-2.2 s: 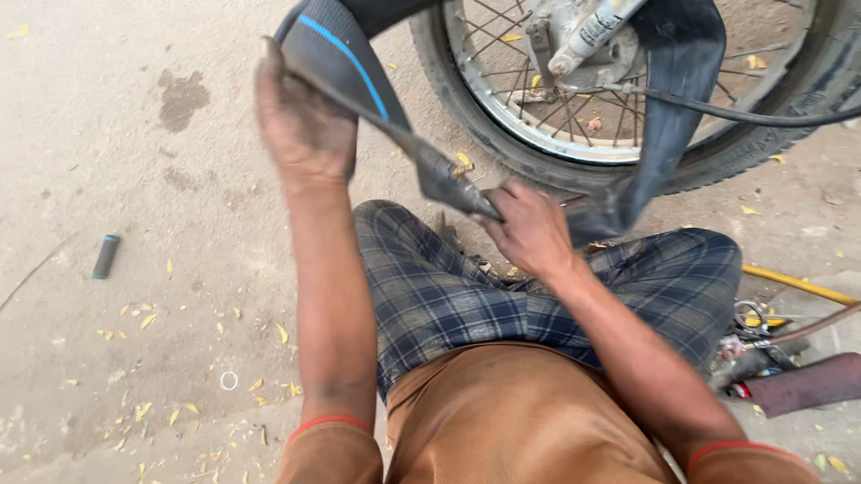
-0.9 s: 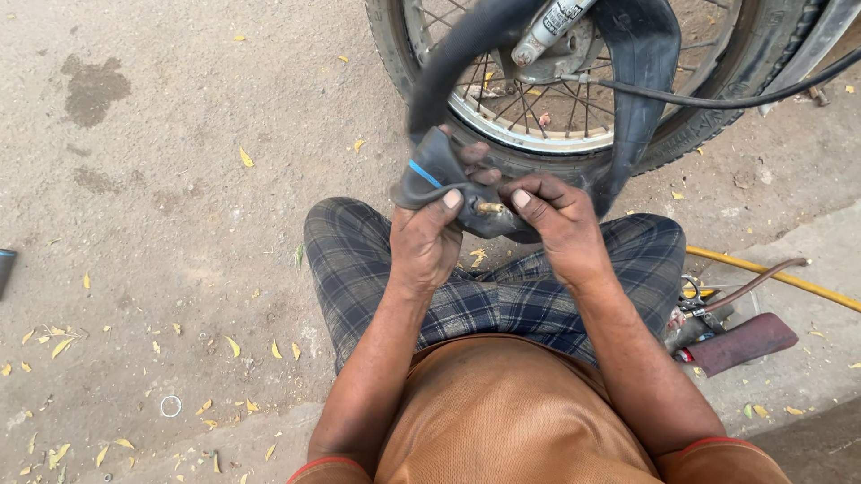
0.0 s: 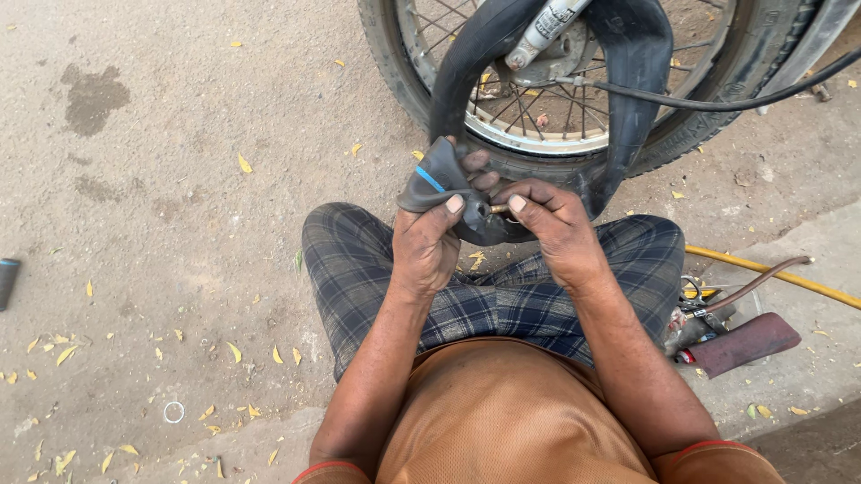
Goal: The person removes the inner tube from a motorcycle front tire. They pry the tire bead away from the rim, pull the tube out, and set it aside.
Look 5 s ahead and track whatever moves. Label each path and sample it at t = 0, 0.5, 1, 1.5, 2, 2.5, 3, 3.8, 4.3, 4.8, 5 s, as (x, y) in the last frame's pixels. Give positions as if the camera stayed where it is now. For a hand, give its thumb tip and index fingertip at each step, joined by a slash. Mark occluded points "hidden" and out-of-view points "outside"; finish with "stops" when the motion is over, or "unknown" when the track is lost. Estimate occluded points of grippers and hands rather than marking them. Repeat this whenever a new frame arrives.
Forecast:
black rubber inner tube: (474, 212) (472, 210) (439, 203) (473, 185) (502, 240) (653, 197) (668, 261) (641, 238) (615, 243) (586, 250) (583, 250)
left hand: (460, 199)/(453, 142) (437, 224)/(429, 178) (388, 168)/(371, 126) (444, 154)/(410, 92) (507, 262)/(500, 211) (512, 328)/(513, 258) (505, 304)/(497, 243) (619, 288)/(607, 232) (601, 265)/(610, 248) (591, 259)/(599, 245) (586, 257)/(595, 242)
right hand: (512, 202)/(499, 201) (561, 226)/(563, 216) (589, 248)/(588, 245) (576, 252)/(549, 253) (575, 241)/(538, 231) (742, 234)/(723, 204) (775, 251)/(769, 208) (687, 234)/(686, 212) (646, 218)/(649, 230) (608, 228)/(591, 241) (608, 230)/(589, 245)

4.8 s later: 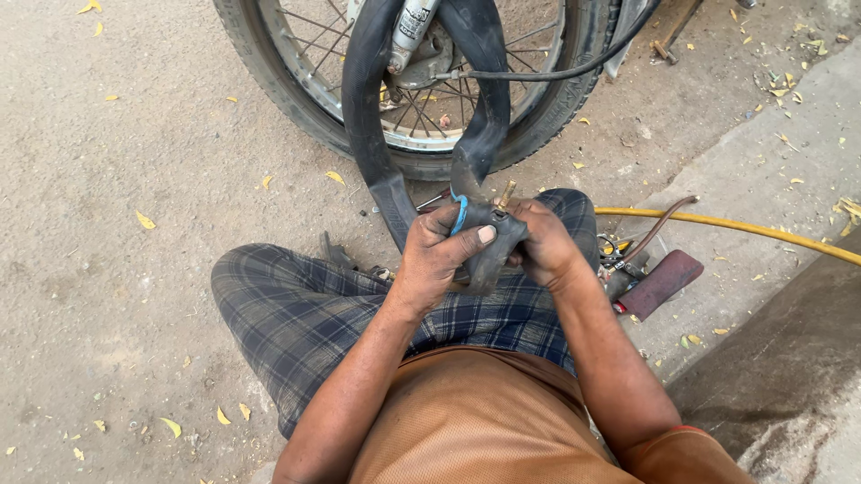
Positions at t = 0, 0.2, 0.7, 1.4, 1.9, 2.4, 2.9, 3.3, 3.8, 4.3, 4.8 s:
black rubber inner tube: (487, 226) (483, 226) (477, 216) (457, 221) (491, 216) (609, 192) (611, 203) (536, 201) stops
spoked motorcycle front wheel with tire: (420, 38) (420, 38) (420, 38) (420, 38) (420, 38) (420, 38) (420, 38) (420, 38) outside outside outside
left hand: (488, 233)/(494, 219) (483, 233)/(489, 217) (473, 222)/(478, 205) (453, 224)/(459, 208) (478, 237)/(484, 222) (513, 245)/(514, 193) (361, 156)/(333, 132) (327, 140)/(276, 141) (305, 75)/(240, 81) (297, 106)/(253, 110) (306, 153)/(254, 165)
right hand: (504, 201)/(493, 217) (504, 203)/(491, 221) (520, 215)/(489, 223) (442, 309)/(436, 262) (534, 252)/(464, 223) (680, 174)/(693, 138) (681, 211)/(685, 198) (520, 229)/(514, 219) (516, 258)/(513, 236) (450, 298)/(446, 273) (306, 180)/(306, 160)

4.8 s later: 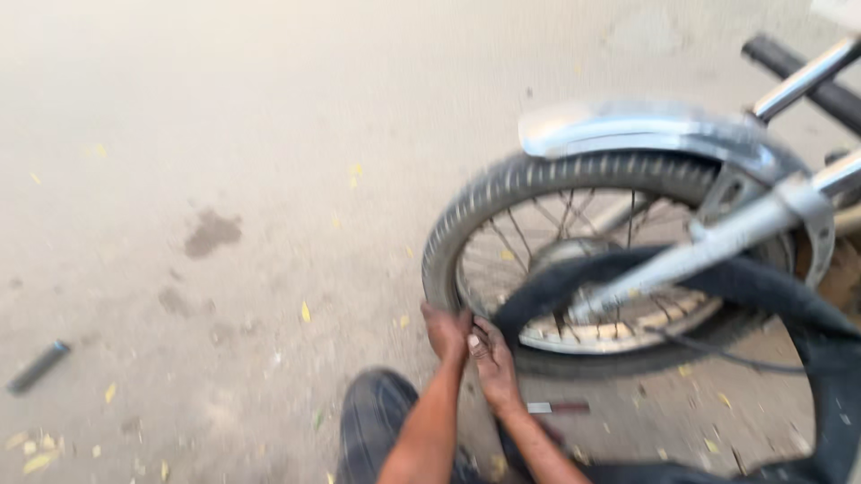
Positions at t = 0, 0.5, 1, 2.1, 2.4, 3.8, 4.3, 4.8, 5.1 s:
spoked motorcycle front wheel with tire: (592, 269) (591, 254) (595, 246) (582, 268) (583, 264) (574, 262) (583, 266) (596, 240) (610, 238)
left hand: (467, 310)/(423, 304) (472, 308)/(426, 302) (469, 299)/(416, 300) (468, 318)/(419, 304) (469, 317)/(419, 304) (470, 317)/(417, 307) (448, 303)/(412, 284) (436, 290)/(413, 271) (499, 264)/(448, 211)
right hand: (469, 340)/(472, 321) (485, 329)/(502, 326) (488, 359)/(506, 342) (503, 364)/(511, 352) (514, 364)/(531, 359) (513, 364)/(524, 355) (519, 375)/(533, 359) (498, 363)/(508, 344) (433, 359)/(442, 345)

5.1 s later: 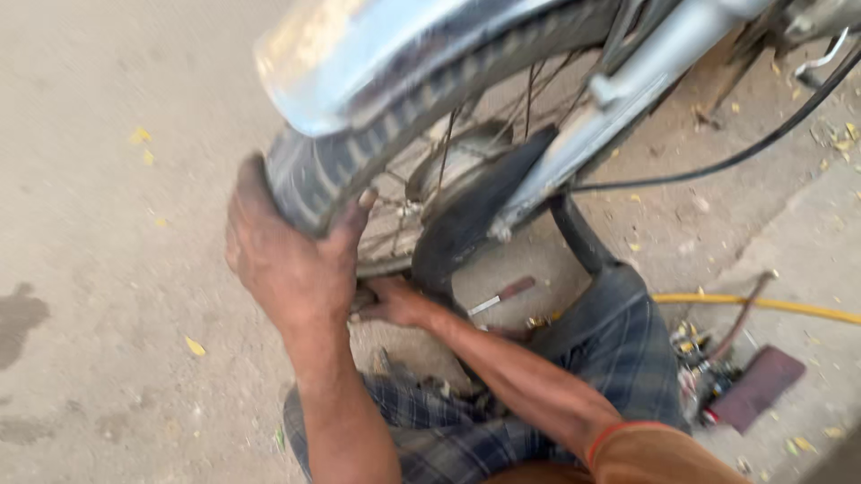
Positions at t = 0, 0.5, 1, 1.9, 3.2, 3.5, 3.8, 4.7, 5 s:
spoked motorcycle front wheel with tire: (471, 168) (469, 153) (461, 159) (470, 147) (483, 161) (475, 170) (480, 172) (470, 170) (468, 169)
left hand: (361, 213)/(250, 176) (357, 234)/(254, 173) (348, 243)/(258, 179) (332, 252)/(256, 205) (403, 195)/(306, 152) (405, 189)/(316, 153) (399, 193)/(325, 159) (353, 191)/(296, 138) (359, 196)/(290, 132)
right hand: (359, 322)/(363, 299) (401, 299)/(406, 281) (400, 301)/(398, 272) (413, 291)/(415, 265) (370, 310)/(365, 295) (370, 318)/(373, 293) (374, 317)/(386, 295) (383, 306)/(387, 288) (381, 313)/(390, 290)

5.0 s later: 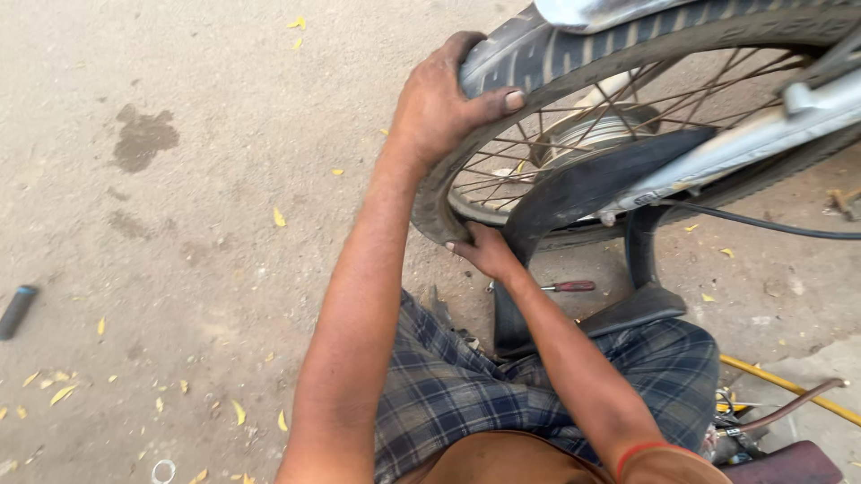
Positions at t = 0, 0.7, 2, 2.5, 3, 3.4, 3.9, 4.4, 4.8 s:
spoked motorcycle front wheel with tire: (592, 141) (596, 136) (600, 134) (588, 131) (590, 151) (584, 144) (563, 195) (562, 178) (601, 161)
left hand: (515, 109)/(474, 43) (462, 149)/(415, 74) (569, 94)/(514, 64) unknown
right hand: (447, 247)/(459, 234) (455, 255)/(465, 225) (440, 226)/(435, 210) (444, 229)/(454, 218) (440, 213)/(455, 199) (450, 235)/(441, 215) (438, 243)/(430, 225) (464, 278)/(477, 258) (473, 276)/(483, 248)

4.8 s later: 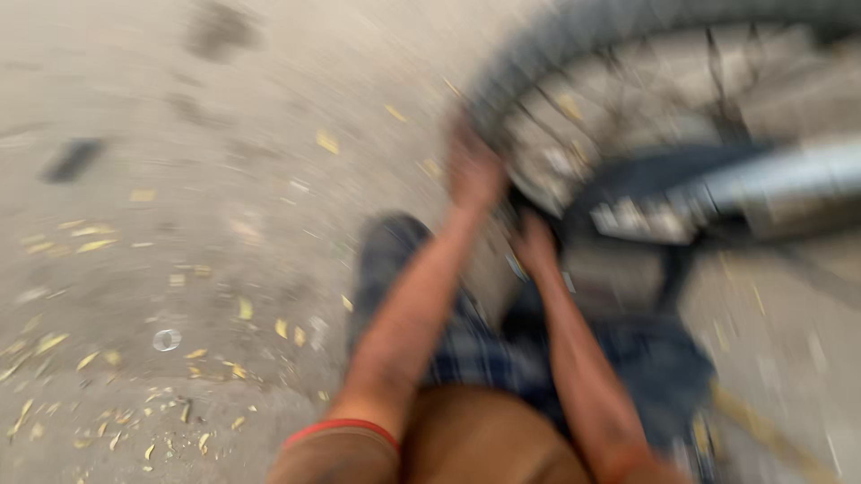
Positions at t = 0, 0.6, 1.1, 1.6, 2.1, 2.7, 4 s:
spoked motorcycle front wheel with tire: (673, 134) (660, 143) (646, 131) (647, 136) (651, 140) (633, 140) (689, 146)
left hand: (515, 143)/(463, 108) (527, 142)/(453, 120) (507, 182)/(460, 172) (510, 188)/(462, 172) (514, 185)/(469, 170) (422, 109)/(438, 94) (563, 87)/(527, 23)
right hand: (510, 230)/(526, 207) (518, 215)/(530, 198) (511, 212)/(513, 199) (564, 239)/(578, 229) (518, 217)/(525, 211) (612, 270)/(630, 259) (562, 234)/(569, 228)

